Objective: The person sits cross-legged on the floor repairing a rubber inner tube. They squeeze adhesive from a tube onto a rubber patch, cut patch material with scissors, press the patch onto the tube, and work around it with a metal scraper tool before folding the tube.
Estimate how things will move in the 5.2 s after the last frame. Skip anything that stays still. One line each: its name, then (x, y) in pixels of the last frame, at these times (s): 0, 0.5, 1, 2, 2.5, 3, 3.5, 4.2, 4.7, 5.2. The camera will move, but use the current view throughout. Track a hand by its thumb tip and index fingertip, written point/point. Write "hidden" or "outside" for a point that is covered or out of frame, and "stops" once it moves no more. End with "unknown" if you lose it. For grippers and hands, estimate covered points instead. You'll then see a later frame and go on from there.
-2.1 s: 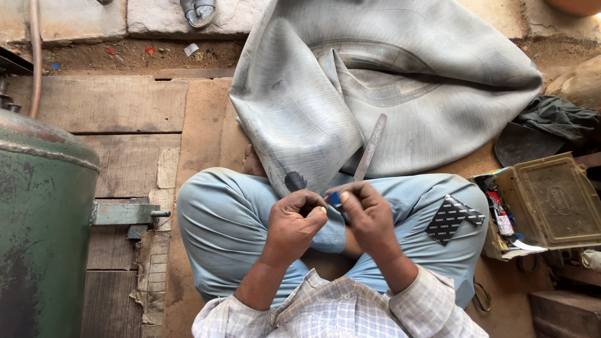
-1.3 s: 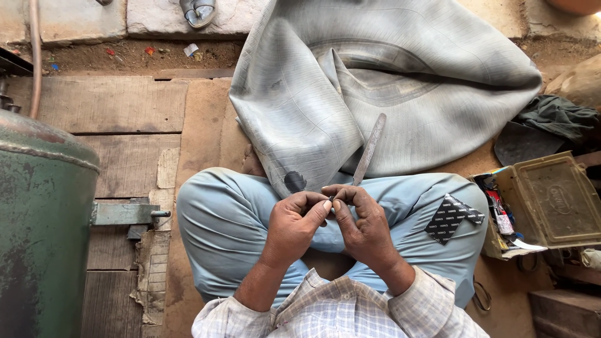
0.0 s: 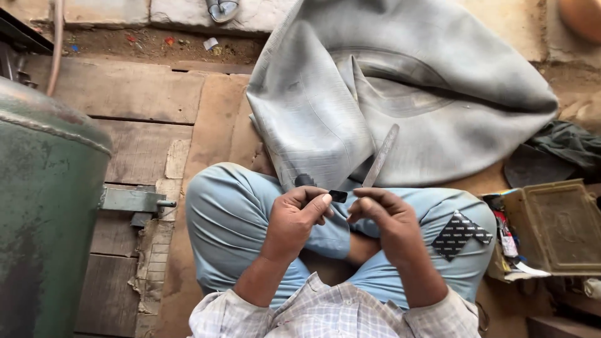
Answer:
small black rubber patch: (338, 196) (341, 206) (348, 208) (347, 207) (345, 208) (338, 207) (339, 207) (347, 204) stops
left hand: (328, 197)/(333, 197) (327, 199)/(335, 196) (342, 214)/(344, 212) (344, 216)/(345, 214) (342, 216)/(343, 214) (335, 211)/(337, 210) (337, 214)/(339, 214) (331, 207)/(333, 206) stops
right hand: (366, 201)/(357, 191) (362, 208)/(353, 202) (363, 205)/(359, 200) (356, 207)/(353, 200) (354, 208)/(352, 199) (351, 211)/(344, 208) (346, 214)/(343, 210) (359, 204)/(355, 202) (351, 204)/(349, 202) (353, 202)/(352, 199)

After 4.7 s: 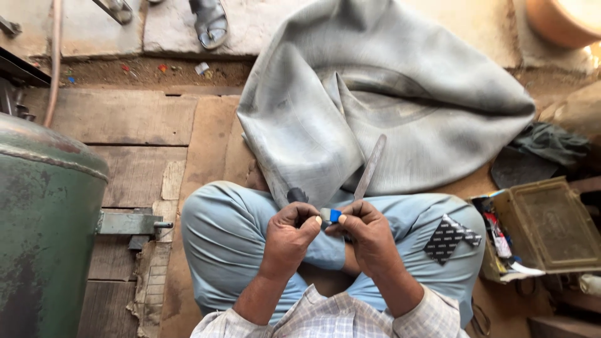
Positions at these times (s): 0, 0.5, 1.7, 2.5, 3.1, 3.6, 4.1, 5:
grey rubber inner tube: (383, 108) (383, 108) (371, 108) (369, 101) stops
small black rubber patch: (333, 216) (336, 215) (334, 202) (327, 197) (331, 193) (327, 194) (318, 197) (308, 194)
left hand: (319, 219)/(321, 218) (321, 220)/(324, 218) (283, 198)/(286, 193) (285, 177)/(295, 174) (284, 181)/(293, 174) (284, 179)/(295, 172) stops
right hand: (343, 216)/(342, 214) (345, 214)/(345, 211) (346, 205)/(344, 199) (337, 200)/(335, 197) (341, 196)/(339, 193) (337, 198)/(336, 195) (327, 202)/(327, 201) (316, 200)/(315, 202)

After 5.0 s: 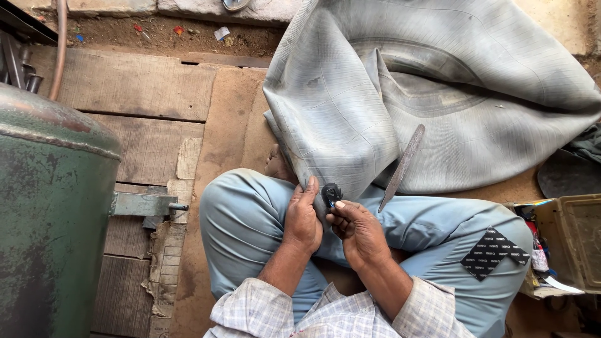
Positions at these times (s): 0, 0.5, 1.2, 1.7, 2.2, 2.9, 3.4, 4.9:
blue patch backing film: hidden hidden hidden hidden hidden hidden (332, 200) (356, 207)
left hand: (309, 179)/(322, 175) (307, 178)/(321, 176) (326, 187)/(326, 179) (328, 189)/(325, 179) (323, 191)/(325, 187) (332, 191)/(331, 190) (309, 173)/(323, 177) (315, 177)/(324, 174)
right hand: (342, 203)/(339, 204) (341, 202)/(338, 204) (339, 202)/(337, 203) (340, 202)/(337, 203) (340, 203)/(337, 203) (339, 202)/(335, 203) (342, 202)/(339, 201) (368, 213)/(367, 205)

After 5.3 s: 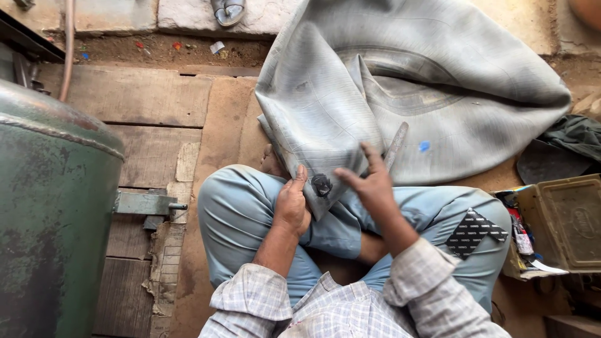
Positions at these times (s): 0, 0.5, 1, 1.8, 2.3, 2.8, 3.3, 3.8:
grey rubber inner tube: (404, 98) (402, 96) (404, 95) (404, 95) (400, 94) (393, 92) (400, 94) (404, 97)
small black rubber patch: (321, 184) (319, 182) (320, 181) (319, 182) (318, 183) (320, 183) (325, 165) (301, 165)
flat metal file: (394, 150) (394, 150) (394, 150) (394, 150) (389, 157) (472, 139) hidden hidden
left hand: (298, 167)/(317, 167) (296, 166)/(316, 167) (297, 166)/(314, 166) (297, 164)/(314, 164) (298, 167)/(313, 161) (320, 181)/(317, 169) (317, 171)/(305, 153) (295, 164)/(291, 152)
right hand: (342, 167)/(365, 141) (317, 186)/(352, 138) (318, 191)/(349, 139) (330, 185)/(359, 140) (374, 168)/(401, 156) (470, 164)/(463, 148) (516, 295)/(502, 293) (520, 257)/(556, 254)

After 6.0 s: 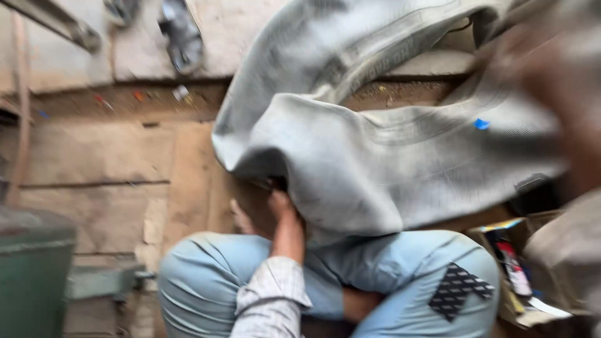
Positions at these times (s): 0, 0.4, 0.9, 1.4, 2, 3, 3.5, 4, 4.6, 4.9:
grey rubber inner tube: (385, 131) (374, 137) (370, 140) (371, 147) (382, 151) (382, 131) (400, 131) (433, 134) (411, 128) (397, 133)
metal rod with ring end: hidden hidden hidden hidden hidden hidden hidden hidden (431, 228) (394, 203)
left hand: (243, 179)/(260, 180) (217, 172)/(228, 171) (243, 161)/(224, 169) (249, 168)/(217, 160) (291, 212)/(268, 177) (288, 203)/(260, 169) (283, 208)/(258, 185) (288, 224)/(255, 183) (288, 212)/(254, 185) (288, 215)/(254, 186)
right hand: (436, 108)/(416, 49) (311, 217)/(286, 192) (324, 230)/(312, 208) (290, 222)/(287, 178) (479, 218)/(476, 193) (568, 331)/(584, 325) (554, 302)/(559, 304) unknown

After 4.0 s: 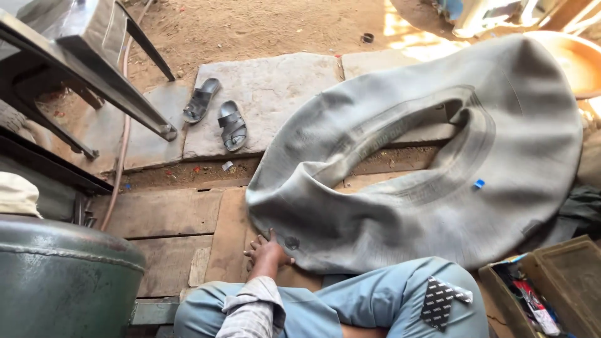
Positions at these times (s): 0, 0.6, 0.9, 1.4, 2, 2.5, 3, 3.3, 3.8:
grey rubber inner tube: (413, 183) (392, 178) (382, 182) (372, 186) (371, 186) (366, 189) stops
metal rod with ring end: hidden (393, 236) (363, 217) (301, 218) (309, 220) (295, 232) (310, 231) (309, 232) (311, 237)

